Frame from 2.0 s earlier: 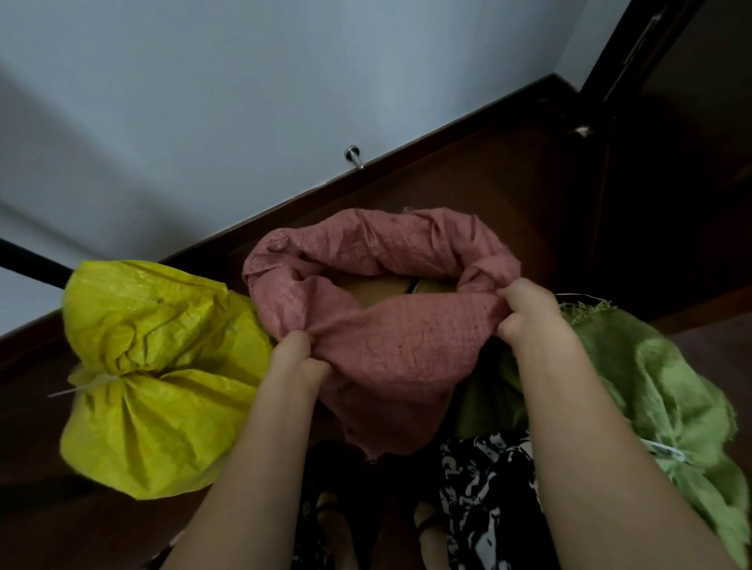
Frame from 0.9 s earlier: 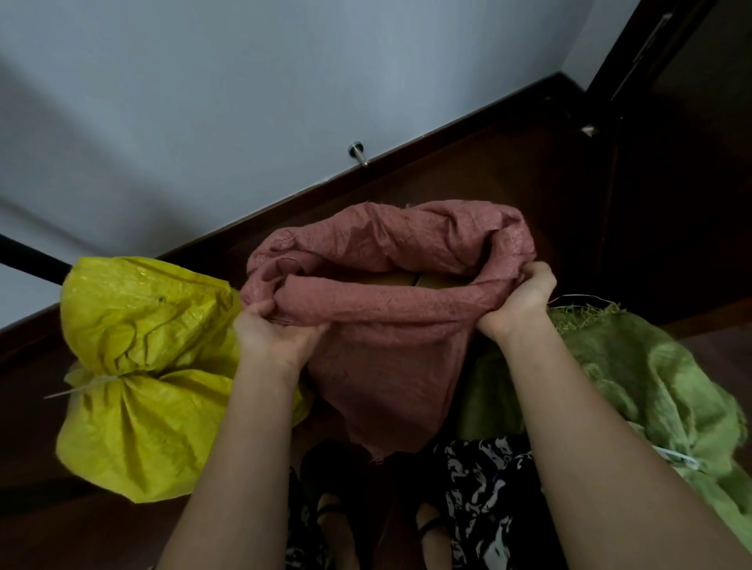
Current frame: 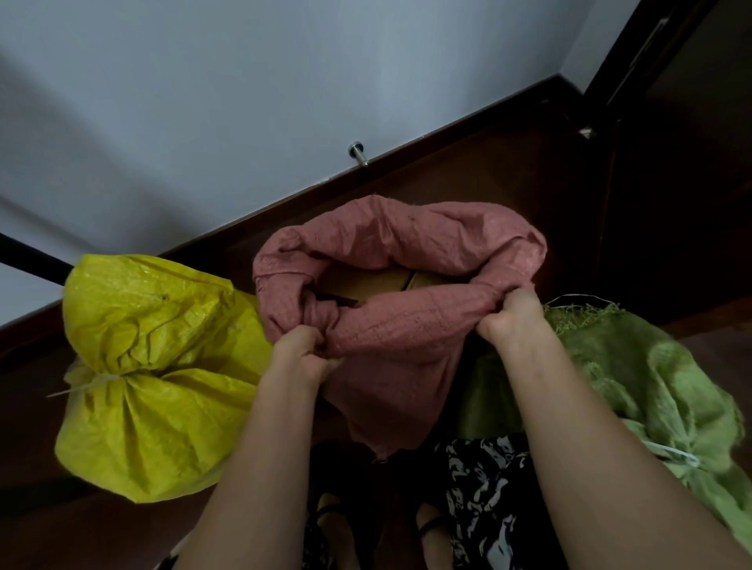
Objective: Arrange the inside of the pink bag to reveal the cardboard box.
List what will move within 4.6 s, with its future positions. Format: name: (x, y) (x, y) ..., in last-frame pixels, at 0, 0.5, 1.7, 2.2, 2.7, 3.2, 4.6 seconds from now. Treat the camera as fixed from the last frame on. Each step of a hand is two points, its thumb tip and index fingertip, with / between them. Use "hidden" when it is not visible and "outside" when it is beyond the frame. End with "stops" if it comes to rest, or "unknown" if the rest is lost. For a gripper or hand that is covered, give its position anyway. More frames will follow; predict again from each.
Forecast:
pink woven bag: (394, 322) (393, 333) (388, 347) (385, 348) (385, 361) (394, 358) (397, 371)
left hand: (321, 347)/(325, 333) (311, 265)/(324, 292) (286, 314)/(312, 310) (291, 278)/(311, 297) (336, 325)/(334, 334) (333, 302)/(296, 253) (330, 212)/(342, 223)
right hand: (511, 287)/(486, 276) (485, 250)/(530, 275) (507, 288)/(468, 289) (455, 274)/(484, 215) (387, 237)/(369, 207) (391, 229)/(388, 213) (416, 189)/(425, 196)

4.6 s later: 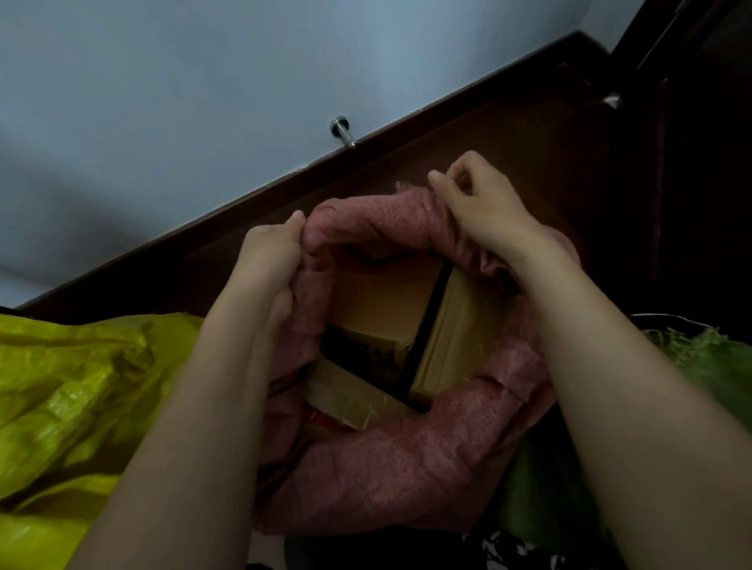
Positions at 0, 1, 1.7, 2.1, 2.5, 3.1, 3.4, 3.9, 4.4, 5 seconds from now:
left hand: (302, 211)/(320, 226) (297, 242)/(321, 243) (308, 237)/(316, 246) (285, 251)/(297, 259) (377, 259)/(380, 213) (382, 221)/(388, 226) (386, 199)/(391, 208) (347, 235)/(342, 239) (323, 241)/(338, 242) (300, 349)/(263, 316)
right hand: (428, 172)/(440, 182) (416, 203)/(403, 209) (486, 273)/(508, 248) (537, 241)/(523, 247) (519, 251)/(514, 255) (525, 210)/(533, 222) (468, 254)/(484, 239) (510, 210)/(503, 229) (518, 210)/(513, 223) (502, 296)/(552, 278)

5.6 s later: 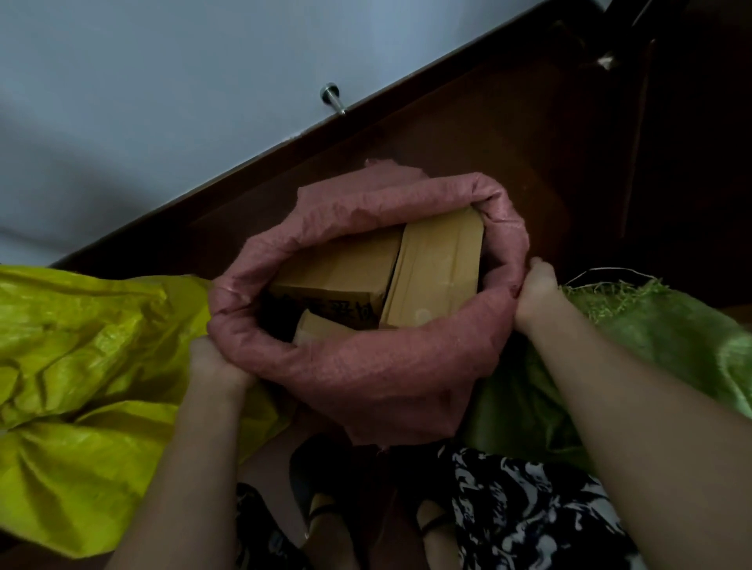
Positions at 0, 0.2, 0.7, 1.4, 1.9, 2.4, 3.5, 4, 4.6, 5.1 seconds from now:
pink woven bag: (382, 356) (385, 369) (389, 371) (393, 383) (390, 390) (399, 397) (391, 401) (386, 398) (389, 397) (384, 424)
left hand: (234, 300)/(241, 307) (231, 312)/(254, 308) (289, 378)/(289, 370) (316, 347)/(280, 402) (303, 406)/(298, 385) (298, 396)/(267, 410) (327, 226)/(308, 213) (285, 168)/(283, 178) (335, 221)/(332, 202) (274, 260)/(278, 253)
right hand: (512, 250)/(485, 264) (503, 236)/(535, 272) (507, 317)/(506, 309) (501, 276)/(544, 302) (496, 334)/(492, 328) (517, 294)/(541, 293) (429, 230)/(437, 188) (434, 154)/(445, 146) (401, 185)/(389, 154) (331, 207)/(318, 203)

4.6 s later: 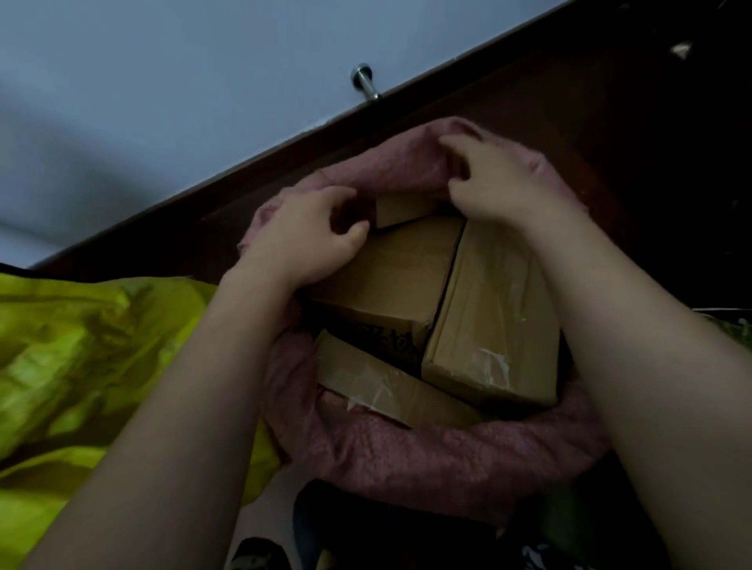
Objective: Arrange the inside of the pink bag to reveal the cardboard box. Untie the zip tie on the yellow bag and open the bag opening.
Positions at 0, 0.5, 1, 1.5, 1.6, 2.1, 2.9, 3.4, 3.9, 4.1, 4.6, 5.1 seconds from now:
pink woven bag: (429, 458) (433, 528) stops
left hand: (367, 220)/(363, 196) (284, 270)/(291, 259) outside outside outside outside outside outside outside outside outside outside
right hand: (453, 176)/(438, 138) (370, 196)/(350, 191) (134, 366)/(99, 366) outside outside outside outside outside outside outside outside outside

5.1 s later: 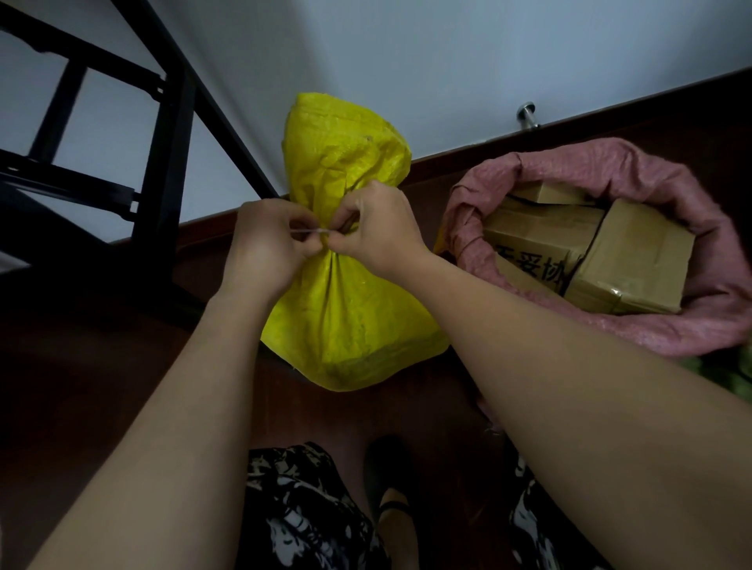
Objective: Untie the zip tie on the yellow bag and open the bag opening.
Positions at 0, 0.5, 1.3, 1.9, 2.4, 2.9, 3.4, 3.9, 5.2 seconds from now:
white zip tie: (320, 232) (317, 228) (314, 226) (318, 227) (313, 224) (316, 222) (315, 221) (361, 216) hidden
left hand: (318, 234)/(317, 222) (312, 227)/(318, 217) (313, 224)/(313, 212) (315, 224)/(311, 212) (311, 222)/(311, 210) (310, 224)/(307, 212) (307, 220)/(308, 211) (283, 193)/(286, 188) unknown
right hand: (322, 238)/(328, 232) (322, 222)/(321, 217) (315, 223)/(322, 213) (321, 229)/(329, 225) (318, 219)/(321, 210) (325, 221)/(325, 220) (327, 221)/(324, 215) (382, 201)/(373, 206) unknown

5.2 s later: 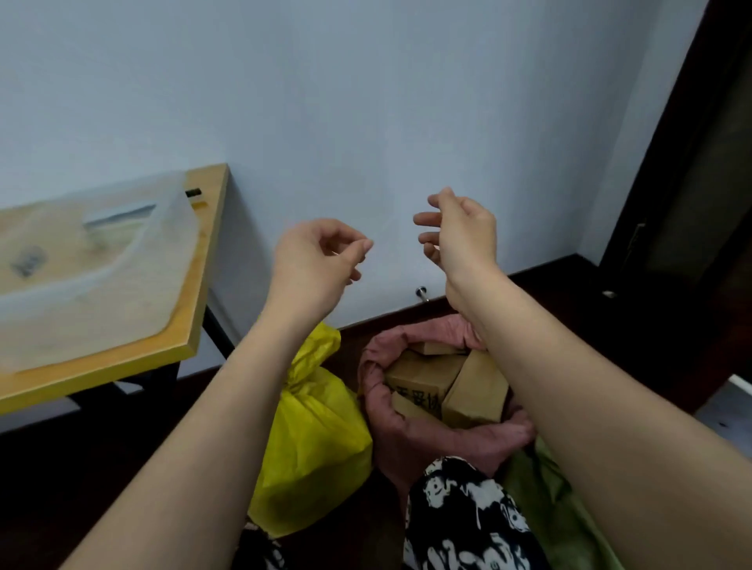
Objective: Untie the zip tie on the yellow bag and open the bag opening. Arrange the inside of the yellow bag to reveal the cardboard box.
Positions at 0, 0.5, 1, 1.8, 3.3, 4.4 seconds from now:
yellow woven bag: (311, 435) (311, 435) (311, 435) (298, 404) (275, 385) (311, 423)
left hand: (365, 240)/(366, 247) (77, 145)/(99, 154) (71, 135)/(74, 113) (271, 341)/(245, 338) (199, 350)/(205, 355) (199, 387)/(225, 383)
right hand: (445, 192)/(428, 202) (309, 191)/(292, 190) (277, 227)/(259, 226) (350, 355)/(346, 354) (353, 344)/(357, 342) (386, 318)/(371, 322)

